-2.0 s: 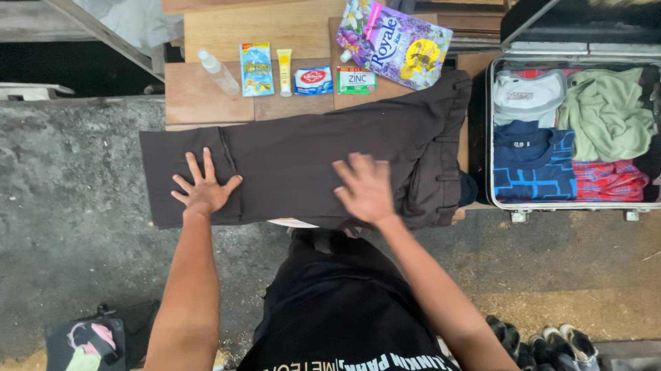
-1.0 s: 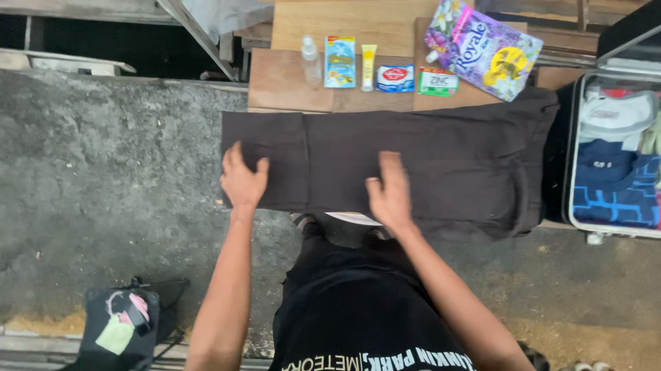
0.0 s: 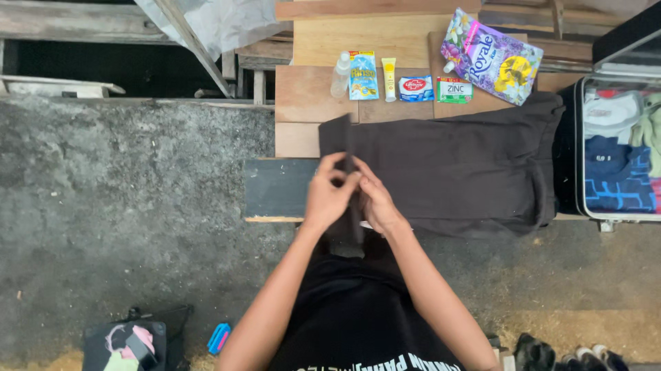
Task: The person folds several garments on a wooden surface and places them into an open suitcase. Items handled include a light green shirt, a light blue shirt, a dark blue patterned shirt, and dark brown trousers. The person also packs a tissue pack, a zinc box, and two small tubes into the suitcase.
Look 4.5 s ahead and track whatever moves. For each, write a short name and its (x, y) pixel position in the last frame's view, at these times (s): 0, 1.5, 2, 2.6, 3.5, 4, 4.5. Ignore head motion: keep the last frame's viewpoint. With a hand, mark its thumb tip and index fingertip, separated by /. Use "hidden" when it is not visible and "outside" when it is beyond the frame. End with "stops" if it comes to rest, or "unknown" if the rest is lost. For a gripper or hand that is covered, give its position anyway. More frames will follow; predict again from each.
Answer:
dark brown trousers: (444, 173) (455, 169) (455, 169) (455, 169) (462, 160) (513, 170) (499, 163)
left hand: (357, 174)/(345, 154) (376, 184)/(367, 159) (386, 190)/(366, 160) (385, 191)/(363, 161) (367, 169)/(355, 156) (476, 176)/(453, 138) (461, 183)/(451, 158)
right hand: (362, 177)/(351, 159) (388, 170)/(383, 144) (486, 138)/(508, 114) (458, 138)/(476, 116) (413, 185)/(424, 160) (456, 195)/(451, 166) (513, 178)/(516, 150)

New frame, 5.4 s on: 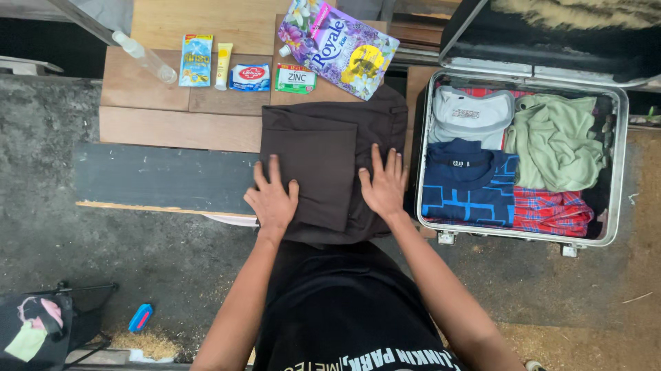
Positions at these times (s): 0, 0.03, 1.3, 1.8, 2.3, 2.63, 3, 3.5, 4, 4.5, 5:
dark brown trousers: (330, 167) (331, 167) (325, 173) (222, 164) (206, 164) (199, 164) (208, 165) (212, 162) (213, 162) (213, 161) (240, 199)
left hand: (294, 183)/(273, 158) (294, 182)/(267, 157) (277, 174)/(263, 142) (177, 163)/(166, 130) (181, 147)/(162, 128) (234, 125)/(226, 98) (229, 121)/(225, 102) (233, 119)/(224, 106) (213, 156)/(170, 114) (187, 141)/(181, 132) (200, 185)/(205, 167)
right hand: (362, 171)/(377, 145) (363, 173)/(380, 146) (371, 170)/(386, 160) (272, 159)/(291, 145) (239, 167)/(262, 141) (209, 178)/(228, 144) (229, 212)/(260, 172) (221, 211)/(222, 191) (246, 177)/(260, 180) (234, 179)/(257, 169) (260, 231)/(285, 186)

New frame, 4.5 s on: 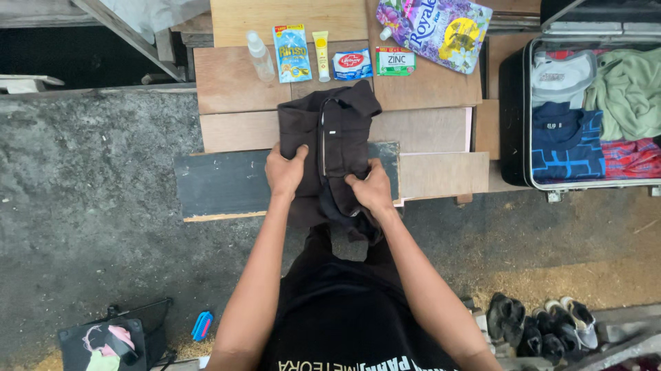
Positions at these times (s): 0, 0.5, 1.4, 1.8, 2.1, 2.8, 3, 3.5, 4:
dark brown trousers: (330, 163) (416, 198) outside outside outside outside outside (660, 136) (560, 159)
left hand: (306, 146)/(289, 139) (366, 186)/(363, 167) (480, 192)/(480, 172) (566, 207)/(561, 214) (620, 161)/(598, 150) outside/(643, 114) outside/(656, 110) (606, 169)/(591, 150) (511, 175)/(502, 167)
right hand: (349, 178)/(364, 165) (423, 221)/(438, 174) outside outside (636, 189)/(657, 186) outside/(654, 143) outside outside/(643, 125) (577, 168)/(562, 161)

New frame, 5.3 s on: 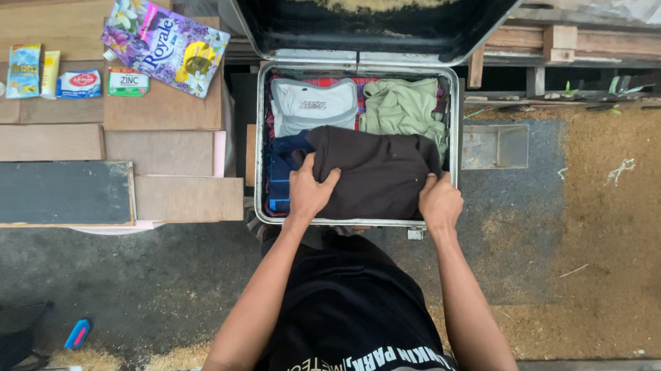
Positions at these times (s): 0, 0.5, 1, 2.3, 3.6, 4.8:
dark brown trousers: (370, 173) (363, 178) (361, 172) (382, 168) stops
purple Royale pouch: (166, 46) (166, 46) (166, 46) (166, 46) (227, 110) (308, 150)
left hand: (337, 171)/(314, 155) (368, 176)/(361, 147) (353, 181)/(347, 150) (181, 129)/(179, 121) (215, 151)/(220, 142) (298, 202)/(275, 166)
right hand: (429, 174)/(439, 179) (373, 178)/(373, 149) (375, 171)/(390, 144) (249, 79)/(268, 61) (280, 170)/(291, 156) (338, 195)/(349, 165)

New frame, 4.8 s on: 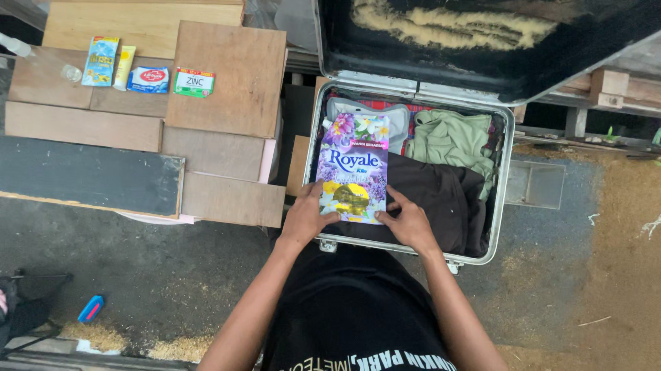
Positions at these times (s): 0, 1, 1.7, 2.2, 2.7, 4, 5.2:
purple Royale pouch: (353, 168) (351, 165) (345, 150) stops
green and white Zinc packet: (194, 82) (194, 82) (194, 82) (210, 73) (223, 87) (390, 213) (397, 207)
left hand: (338, 217)/(320, 179) (307, 200)/(300, 179) (196, 106)/(193, 98) (217, 96)/(211, 83) (215, 108)/(216, 104) (346, 213)/(343, 181) (335, 221)/(314, 218)
right hand: (377, 215)/(390, 187) (378, 193)/(388, 176) (238, 125)/(247, 113) (242, 89)/(250, 89) (258, 107)/(260, 107) (408, 220)/(411, 215) (410, 198)/(416, 192)

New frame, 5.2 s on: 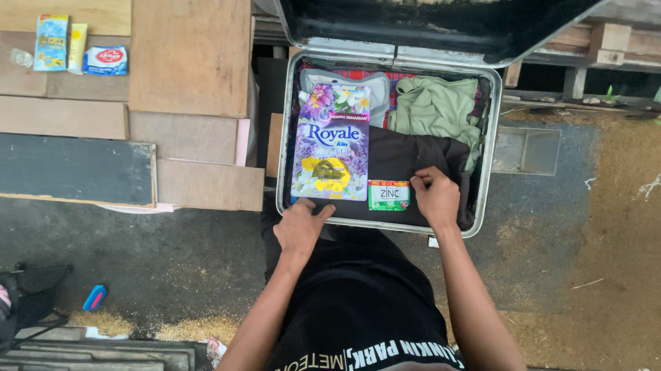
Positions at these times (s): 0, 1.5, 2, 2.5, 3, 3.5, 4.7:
blue Lifebuoy soap pack: (105, 60) (105, 60) (120, 51) (145, 53) (179, 97) (344, 145) (462, 172)
small yellow tube: (77, 47) (77, 47) (77, 47) (74, 33) (102, 58) (250, 130) (400, 133)
left hand: (332, 209)/(310, 207) (105, 106)/(103, 100) (128, 72)/(128, 67) (120, 64)/(107, 57) (144, 91)/(146, 92) (272, 160)/(270, 158) (395, 160)/(377, 157)
right hand: (408, 180)/(415, 173) (171, 139)/(175, 118) (159, 68)/(169, 63) (178, 73)/(187, 73) (211, 127)/(220, 125) (361, 171)/(365, 171) (465, 196)/(467, 195)

